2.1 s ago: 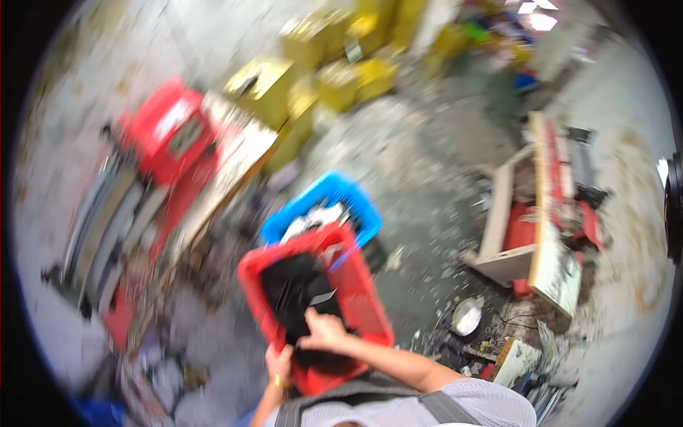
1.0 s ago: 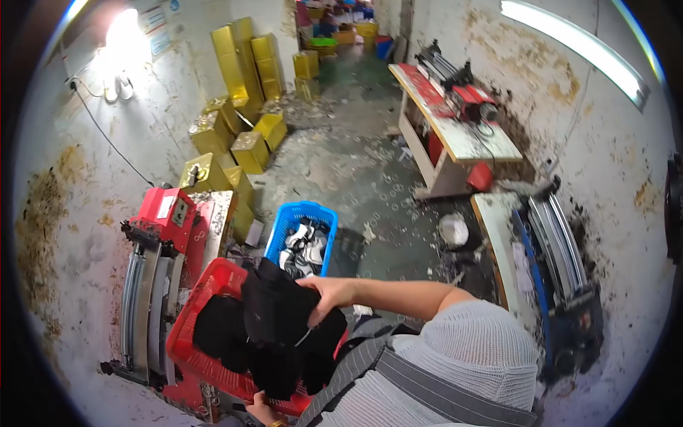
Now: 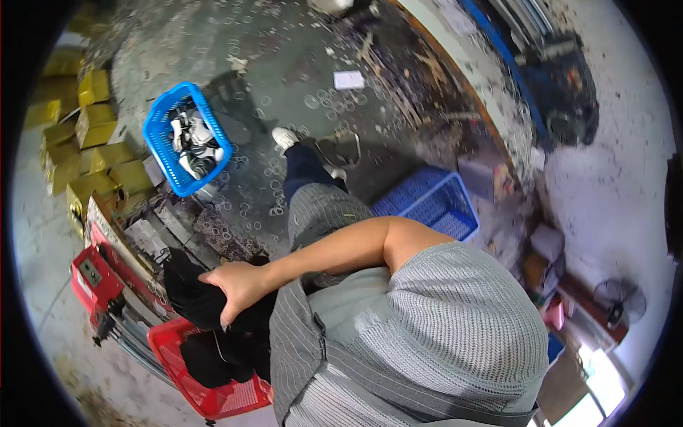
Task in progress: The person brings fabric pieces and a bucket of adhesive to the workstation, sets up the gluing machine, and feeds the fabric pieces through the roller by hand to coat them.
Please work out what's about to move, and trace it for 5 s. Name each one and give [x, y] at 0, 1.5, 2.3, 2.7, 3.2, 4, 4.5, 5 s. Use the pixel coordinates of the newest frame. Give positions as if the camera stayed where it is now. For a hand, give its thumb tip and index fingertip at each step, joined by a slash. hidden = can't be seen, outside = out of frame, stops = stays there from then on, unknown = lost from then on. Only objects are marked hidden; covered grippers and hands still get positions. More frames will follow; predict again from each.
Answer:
red plastic basket: [213, 368] outside outside [202, 402] [193, 397] [186, 393] [186, 393] hidden
bundle of black fabric pieces: [213, 294] [174, 318] [212, 343] [217, 353] [229, 357] [219, 301] [227, 197] [150, 35]
pile of banded black fabric pieces: [219, 358] outside outside [199, 397] [194, 392] [185, 384] [185, 384] hidden
white rubber band: hidden hidden hidden hidden hidden [240, 314] [243, 214] [150, 47]
left hand: [268, 364]/[267, 359] [340, 421]/[335, 418] [239, 405]/[239, 406] [203, 372]/[199, 368] [198, 374]/[195, 368] [272, 341]/[274, 339] [225, 251]/[220, 258] [136, 84]/[140, 94]
right hand: [230, 324]/[202, 276] [175, 319]/[168, 311] [223, 351]/[212, 338] [234, 368]/[225, 352] [249, 373]/[242, 358] [237, 314]/[225, 294] [239, 208]/[229, 186] [149, 36]/[159, 25]

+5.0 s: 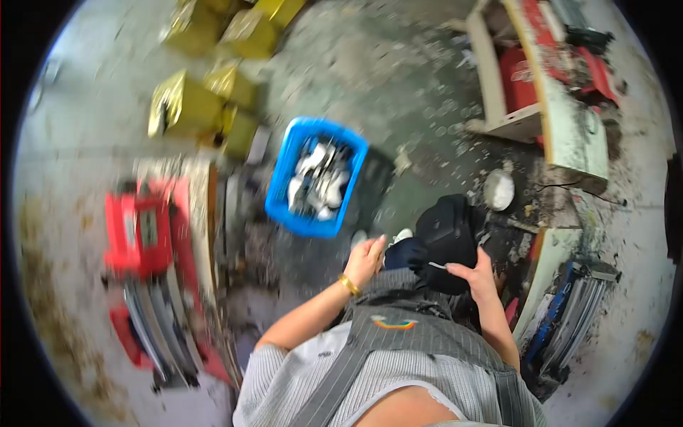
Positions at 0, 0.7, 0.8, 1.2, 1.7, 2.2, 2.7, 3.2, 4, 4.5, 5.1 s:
bundle of black fabric pieces: [446, 241] outside outside outside outside outside outside outside outside outside [568, 43]
metal bucket of white adhesive: hidden outside outside outside outside outside outside outside outside outside [459, 74]
white rubber band: [438, 266] outside outside outside outside outside outside outside outside outside [571, 50]
left hand: [385, 238]/[381, 257] outside outside outside outside outside outside outside outside outside [574, 45]/[579, 60]
right hand: [450, 267]/[458, 244] outside outside outside outside outside outside outside outside outside [429, 39]/[433, 45]

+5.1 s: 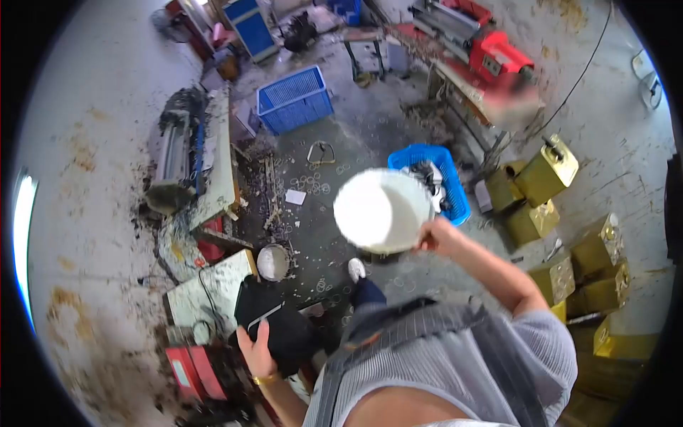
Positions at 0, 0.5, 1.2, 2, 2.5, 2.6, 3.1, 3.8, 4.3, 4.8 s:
bundle of black fabric pieces: [272, 323] [277, 87] [357, 21] [402, 19] [396, 17] [394, 18] [391, 18] stops
metal bucket of white adhesive: [383, 211] [382, 53] [422, 24] [434, 25] [433, 22] [433, 20] [432, 20] [430, 15] stops
white rubber band: [267, 314] [278, 83] [358, 22] [399, 18] [393, 16] [392, 17] [390, 18] stops
left hand: [264, 319]/[253, 310] [272, 75]/[266, 83] [360, 17]/[362, 17] [396, 17]/[414, 23] [395, 16]/[408, 22] [394, 17]/[406, 23] [392, 18]/[404, 23] [390, 19]/[400, 23] stops
right hand: [420, 228]/[414, 231] [402, 66]/[400, 70] [428, 26]/[425, 29] [438, 16]/[435, 17] [441, 11]/[435, 14] [440, 10]/[435, 12] [440, 10]/[436, 13] [442, 8]/[438, 8] stops

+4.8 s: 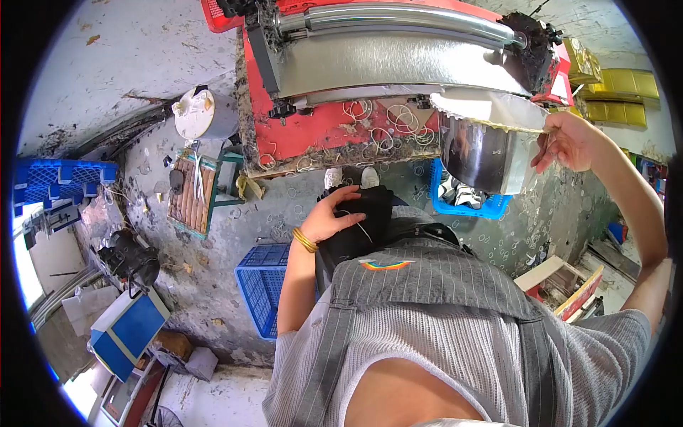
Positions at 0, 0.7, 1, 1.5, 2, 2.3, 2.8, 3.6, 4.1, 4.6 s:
bundle of black fabric pieces: [355, 222] [356, 222] [356, 223] [321, 227] [280, 248] [308, 261] [387, 302] [461, 260] [477, 264] [455, 284]
metal bucket of white adhesive: [489, 139] [488, 138] [490, 141] [467, 150] [444, 186] [423, 253] [441, 327] [480, 281] stops
white rubber band: [363, 231] [362, 231] [361, 231] [325, 238] [284, 256] [307, 270] [381, 302] [450, 281] [476, 271] [457, 283]
left hand: [362, 219]/[357, 188] [360, 219]/[357, 189] [359, 219]/[354, 190] [326, 224]/[329, 193] [291, 244]/[299, 220] [318, 263]/[326, 243] [392, 298]/[398, 285] [467, 272]/[462, 261] [478, 277]/[473, 259] [465, 289]/[445, 269]
right hand: [546, 125]/[543, 144] [546, 119]/[547, 136] [541, 145]/[537, 156] [488, 193]/[478, 189] [439, 231]/[438, 218] [411, 283]/[411, 272] [416, 330]/[416, 325] [470, 279]/[470, 277] [454, 284]/[452, 284] [449, 306]/[442, 312]

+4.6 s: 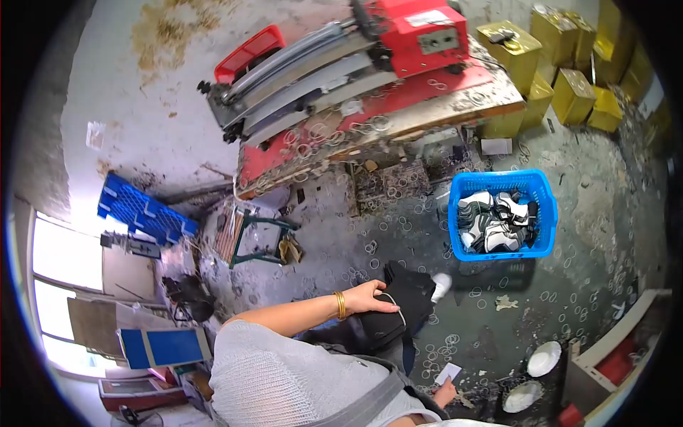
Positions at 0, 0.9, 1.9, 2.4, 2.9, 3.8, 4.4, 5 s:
bundle of black fabric pieces: [393, 307] [252, 210] [228, 237] [186, 227] [227, 187] [258, 177] [266, 179] [266, 179]
white rubber band: [397, 307] [223, 194] [214, 196] hidden hidden hidden hidden hidden
left hand: [396, 309]/[386, 289] [213, 201]/[225, 192] [187, 235]/[205, 235] [160, 220]/[172, 209] [200, 173]/[211, 172] [244, 170]/[254, 184] [221, 120]/[235, 119] [219, 117]/[233, 115]
right hand: [450, 377]/[440, 384] [223, 183]/[222, 174] [218, 166]/[219, 172] [226, 196]/[230, 190] [222, 148]/[222, 163] [267, 66]/[271, 54] [285, 41]/[291, 42] [309, 29]/[321, 35]

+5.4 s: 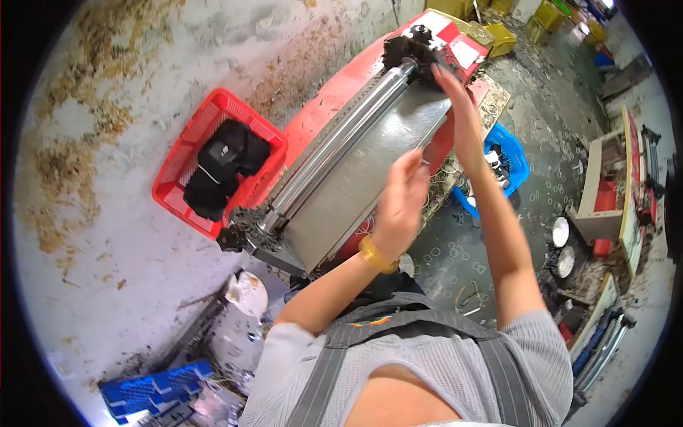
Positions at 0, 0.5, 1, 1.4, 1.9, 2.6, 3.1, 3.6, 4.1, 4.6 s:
black roller adjustment knob: [397, 47] [397, 47] [412, 23] [376, 3] [379, 7] [380, 6] [374, 3] hidden hidden hidden
left hand: [423, 177]/[418, 151] [491, 237]/[488, 243] [442, 48]/[470, 47] [397, 29]/[400, 20] [401, 30]/[420, 23] [402, 32]/[407, 25] [397, 24]/[417, 18] [242, 261]/[223, 225] [224, 243]/[226, 229] [225, 257]/[230, 227]
right hand: [455, 96]/[441, 71] [507, 262]/[501, 243] [447, 312]/[448, 310] [431, 327]/[430, 327] [433, 320]/[430, 320] [427, 327]/[424, 328] [427, 324]/[425, 323] [435, 320]/[432, 324] [432, 327]/[430, 330] [437, 323]/[435, 326]

